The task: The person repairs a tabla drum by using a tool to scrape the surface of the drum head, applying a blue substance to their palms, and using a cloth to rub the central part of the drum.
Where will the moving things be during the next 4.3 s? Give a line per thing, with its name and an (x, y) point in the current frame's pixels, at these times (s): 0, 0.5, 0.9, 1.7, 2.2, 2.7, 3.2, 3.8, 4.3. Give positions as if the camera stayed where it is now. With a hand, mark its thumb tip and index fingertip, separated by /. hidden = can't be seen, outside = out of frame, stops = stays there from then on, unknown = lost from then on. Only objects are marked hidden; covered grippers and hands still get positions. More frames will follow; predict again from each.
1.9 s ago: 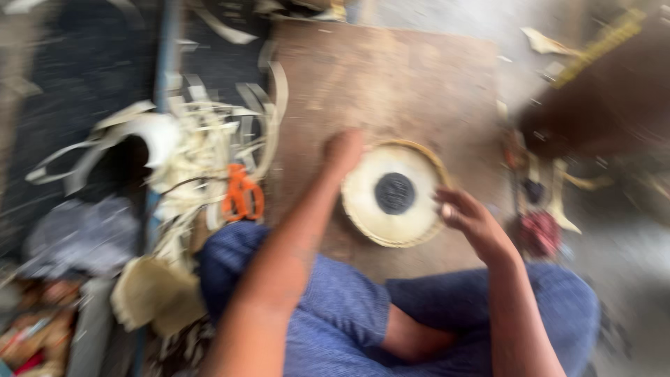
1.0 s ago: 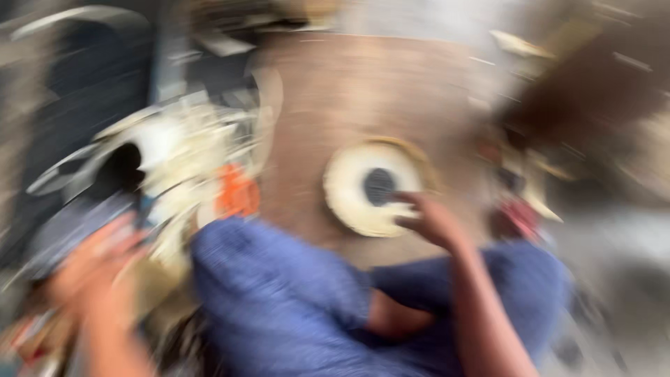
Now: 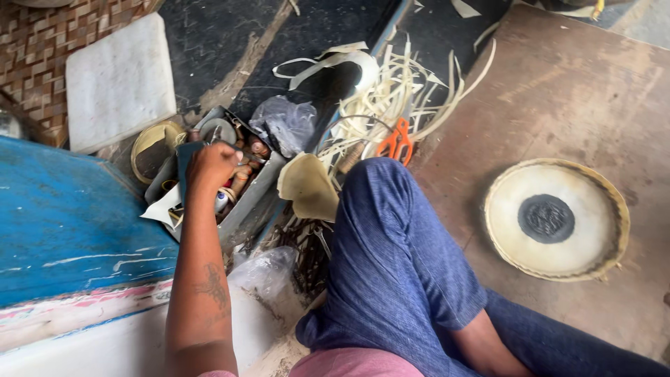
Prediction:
small colourful blue tin box: (189, 168) (191, 168) (143, 175) (191, 174) (199, 187) (199, 187) (199, 187) (199, 187) hidden
left hand: (241, 154)/(234, 153) (232, 187)/(189, 173) (171, 167)/(172, 167) (190, 176)/(192, 175) (216, 202)/(208, 206) (235, 225)/(239, 230) (244, 222)/(240, 225) (332, 129)/(323, 121) outside
right hand: (486, 267)/(470, 233) (410, 262)/(396, 235) (412, 263)/(399, 237) (407, 264)/(399, 239) (407, 262)/(400, 238) (406, 264)/(403, 241) (401, 264)/(400, 242) (646, 313)/(661, 292) (507, 272)/(515, 255)

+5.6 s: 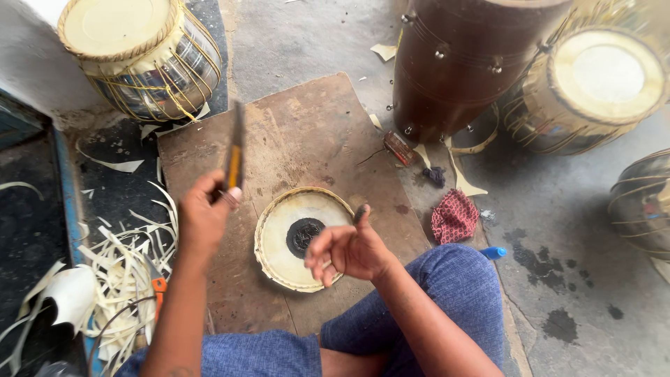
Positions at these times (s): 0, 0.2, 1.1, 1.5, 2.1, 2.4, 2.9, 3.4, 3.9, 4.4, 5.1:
long knife with yellow-marked blade: (233, 170) (257, 205) (314, 232) (307, 212) (306, 222) (299, 209) (298, 210) (311, 235) (305, 227) (308, 236) (295, 213)
left hand: (243, 189)/(238, 174) (253, 219)/(251, 206) (312, 235)/(304, 222) (303, 219)/(301, 209) (302, 228)/(300, 221) (290, 219)/(292, 208) (292, 221)/(295, 210) (299, 241)/(301, 227) (293, 232)/(293, 221) (300, 239)/(299, 228) (288, 223)/(288, 213)
right hand: (369, 206)/(318, 252) (352, 223)/(310, 285) (332, 230)/(336, 285) (317, 240)/(314, 321) (345, 200)/(325, 278) (339, 209)/(320, 288) (328, 234)/(319, 324) (328, 207)/(340, 292) (332, 213)/(332, 299) (327, 216)/(347, 284) (314, 233)/(322, 316)

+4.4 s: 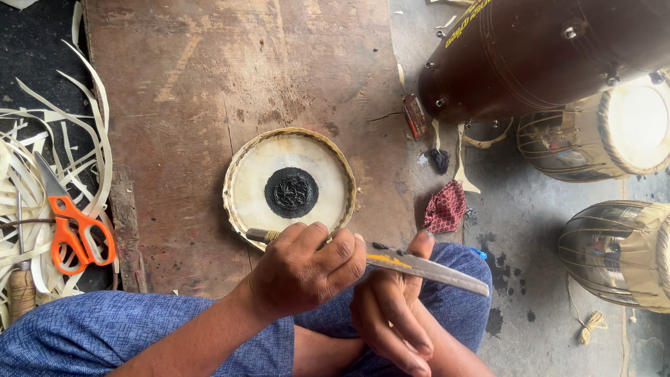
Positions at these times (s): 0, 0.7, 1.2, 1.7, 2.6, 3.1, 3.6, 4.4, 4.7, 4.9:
long knife with yellow-marked blade: (368, 258) (350, 218) (344, 217) (338, 210) (343, 229) (334, 222) (330, 224) (326, 223) (320, 221) (325, 224)
left hand: (352, 255)/(358, 244) (335, 228)/(341, 216) (336, 228)/(339, 216) (334, 220)/(337, 206) (331, 237)/(339, 225) (323, 230)/(330, 218) (321, 232)/(324, 228) (321, 233)/(324, 225) (318, 227)/(318, 224) (323, 234)/(326, 225)
right hand: (433, 260)/(432, 346) (387, 263)/(371, 361) (382, 258)/(354, 317) (393, 238)/(356, 297) (377, 205)/(357, 226) (374, 210)/(357, 222) (373, 204)/(360, 214) (376, 207)/(363, 215) (381, 213)/(365, 215) (379, 206)/(364, 212)

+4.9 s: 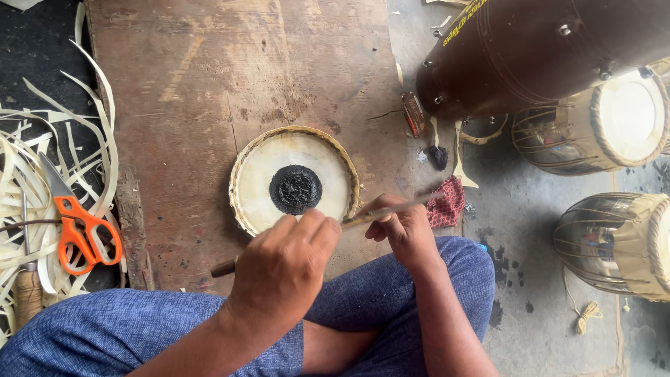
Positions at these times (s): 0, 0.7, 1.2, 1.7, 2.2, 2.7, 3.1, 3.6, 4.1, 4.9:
long knife with yellow-marked blade: (329, 228) (329, 221) (348, 238) (352, 237) (357, 244) (346, 237) (376, 274) (374, 274) (368, 273) (370, 270)
left hand: (326, 239)/(330, 230) (324, 231)/(327, 221) (338, 249)/(343, 235) (352, 250)/(346, 236) (345, 253)/(349, 239) (342, 253)/(344, 239) (361, 285)/(368, 275) (368, 288)/(360, 279) (358, 284)/(360, 272) (365, 284)/(361, 279)
right hand: (380, 209)/(364, 215) (412, 229)/(364, 239) (419, 214)/(366, 243) (425, 213)/(367, 250) (430, 231)/(378, 258) (432, 271)/(369, 283) (442, 264)/(388, 290) (432, 285)/(379, 304) (432, 290)/(384, 298) (431, 285)/(370, 300)

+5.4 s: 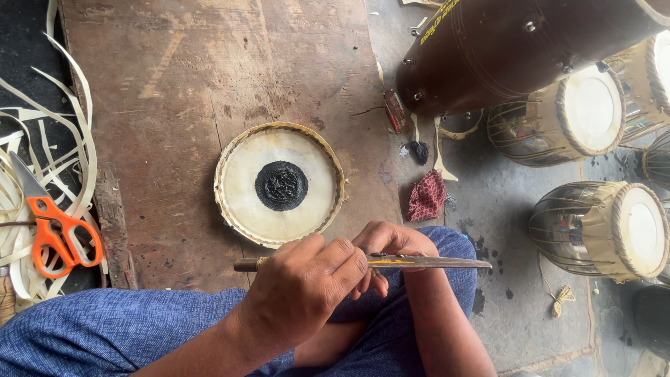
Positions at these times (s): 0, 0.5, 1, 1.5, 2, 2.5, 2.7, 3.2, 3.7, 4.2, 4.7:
round drum head with black centre: (280, 184) (280, 184) (280, 184) (280, 184) (280, 184) (280, 184) (280, 184) (280, 184) (298, 186) (282, 176) (285, 178)
long knife with yellow-marked blade: (363, 263) (337, 202) (349, 198) (348, 198) (344, 196) (321, 168) (236, 114) (177, 143) (164, 128) stops
left hand: (354, 275)/(353, 273) (332, 217)/(322, 205) (335, 213)/(326, 207) (335, 213)/(326, 210) (333, 208)/(325, 210) (313, 178)/(306, 182) (239, 127)/(229, 132) (224, 138)/(211, 110) (242, 179)/(223, 140) (226, 171)/(209, 147) (224, 173)/(210, 141)
right hand: (412, 258)/(365, 286) (371, 219)/(355, 221) (368, 183)/(359, 182) (356, 190)/(355, 199) (354, 196)/(349, 204) (349, 200)/(337, 212) (337, 178)/(326, 187) (305, 201)/(290, 177) (318, 206)/(291, 183) (484, 313)/(500, 308) (458, 305)/(477, 298)

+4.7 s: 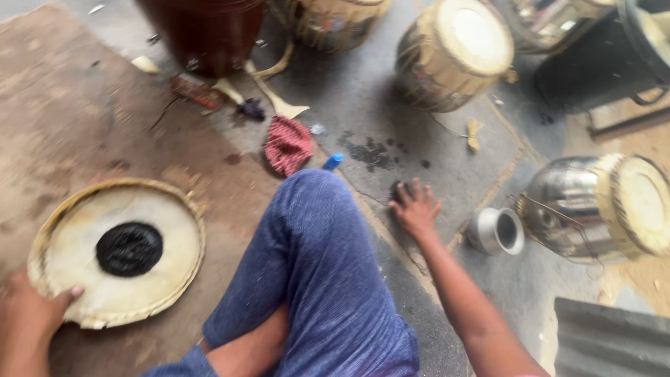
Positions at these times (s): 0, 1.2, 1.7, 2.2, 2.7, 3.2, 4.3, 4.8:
round drum head with black centre: (121, 252) (32, 301) (48, 295) (41, 302) (46, 301) (13, 319) (21, 321) (32, 312)
left hand: (78, 290)/(30, 279) (60, 289)/(7, 271) (71, 285)/(16, 268) (68, 288)/(8, 288) (72, 285)/(19, 284) outside (15, 298)/outside (2, 283)/(10, 278)
right hand: (390, 203)/(402, 183) (92, 271)/(82, 255) (105, 287)/(92, 273) (99, 290)/(85, 277) (98, 287)/(74, 270) (114, 289)/(96, 273) (109, 296)/(86, 275) (121, 298)/(100, 291)

